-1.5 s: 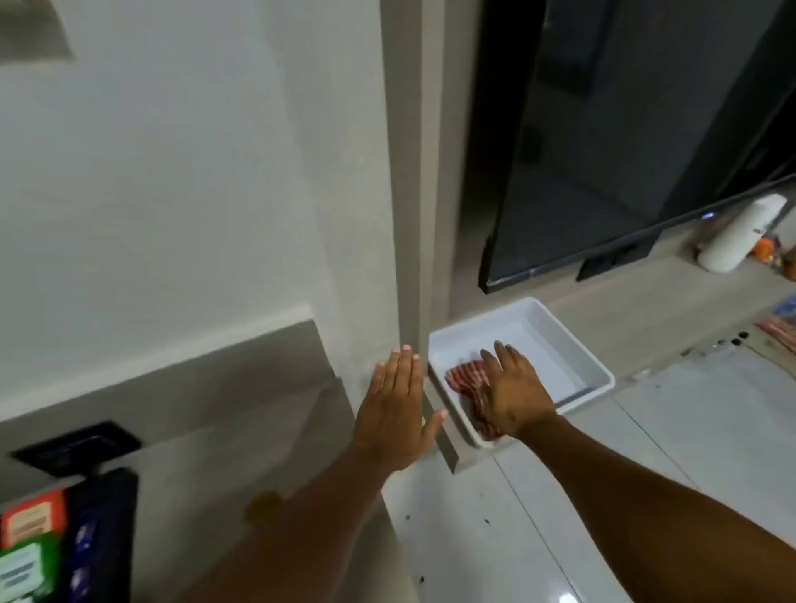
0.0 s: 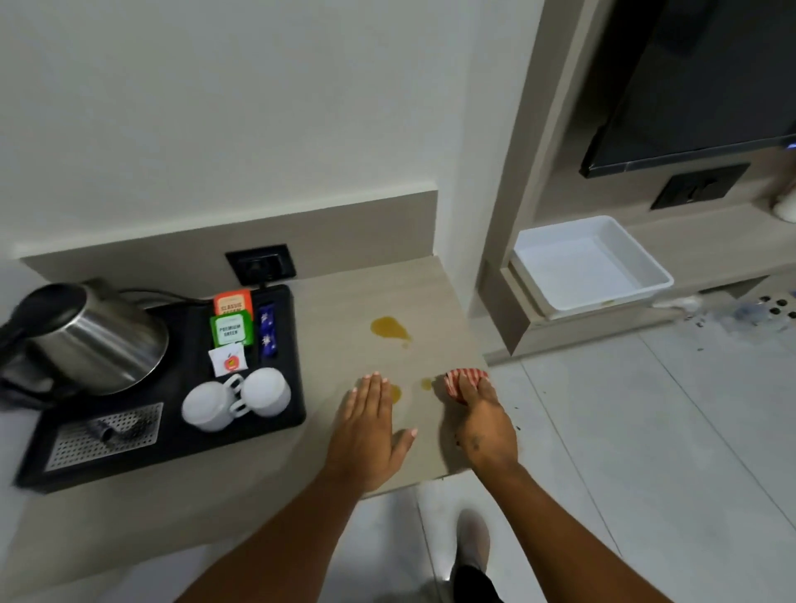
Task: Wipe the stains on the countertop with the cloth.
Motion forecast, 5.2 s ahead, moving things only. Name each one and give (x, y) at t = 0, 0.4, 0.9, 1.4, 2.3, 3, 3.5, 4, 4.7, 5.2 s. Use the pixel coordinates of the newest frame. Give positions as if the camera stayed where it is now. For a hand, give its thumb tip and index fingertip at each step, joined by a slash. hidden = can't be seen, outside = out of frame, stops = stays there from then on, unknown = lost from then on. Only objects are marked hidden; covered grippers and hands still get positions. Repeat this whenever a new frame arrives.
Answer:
red and white striped cloth: (463, 383) (458, 414) (457, 409) (452, 344) (394, 291) (341, 290) (359, 307) (353, 335) (356, 386) (375, 407)
left hand: (412, 429)/(384, 387) (369, 471)/(343, 428) (370, 460)/(343, 412) (368, 458)/(337, 411) (371, 459)/(336, 409) (370, 459)/(335, 409) (370, 458)/(335, 409) (366, 459)/(322, 415) (362, 465)/(321, 421) (356, 474)/(322, 427)
right hand: (467, 398)/(472, 372) (447, 436)/(468, 401) (449, 432)/(461, 394) (439, 360)/(445, 337) (394, 311)/(388, 291) (340, 311)/(333, 290) (355, 330)/(354, 306) (347, 361)/(343, 334) (351, 421)/(345, 387) (360, 443)/(367, 403)

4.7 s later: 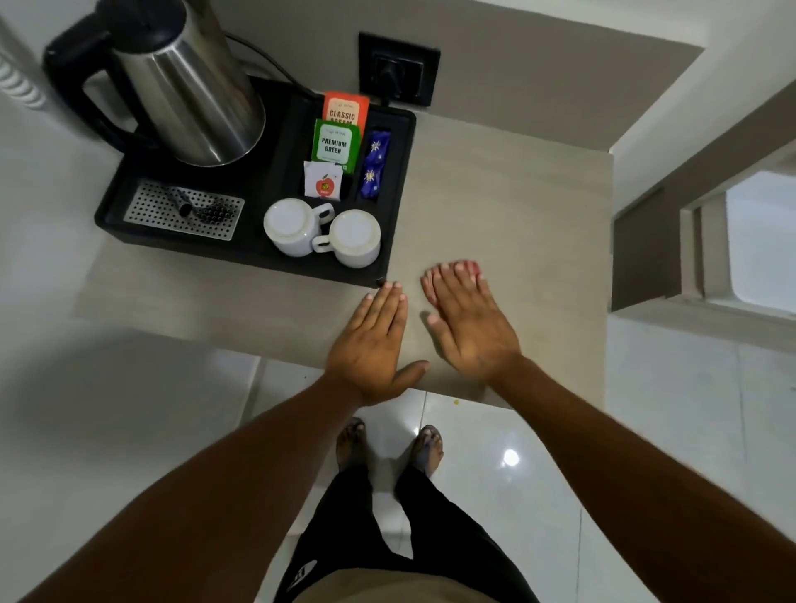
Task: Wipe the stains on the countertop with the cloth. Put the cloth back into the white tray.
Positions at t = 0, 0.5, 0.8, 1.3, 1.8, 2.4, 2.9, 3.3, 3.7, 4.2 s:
red and white striped cloth: (453, 277) (464, 310) (566, 310) (553, 299) (539, 269) (477, 271) (477, 249) (572, 348) (608, 330) outside
left hand: (425, 359)/(399, 295) (418, 366)/(398, 302) (414, 373)/(411, 302) (414, 372)/(411, 303) (411, 376)/(411, 305) (412, 372)/(411, 304) (413, 374)/(409, 302) (413, 373)/(408, 301) (505, 349)/(492, 287) (770, 270)/(741, 212)
right hand: (434, 313)/(440, 273) (435, 340)/(457, 301) (534, 314)/(565, 294) (519, 313)/(540, 289) (509, 292)/(525, 263) (447, 317)/(452, 276) (448, 276)/(461, 244) (551, 369)/(558, 334) (586, 361)/(590, 318) (743, 275)/(772, 225)

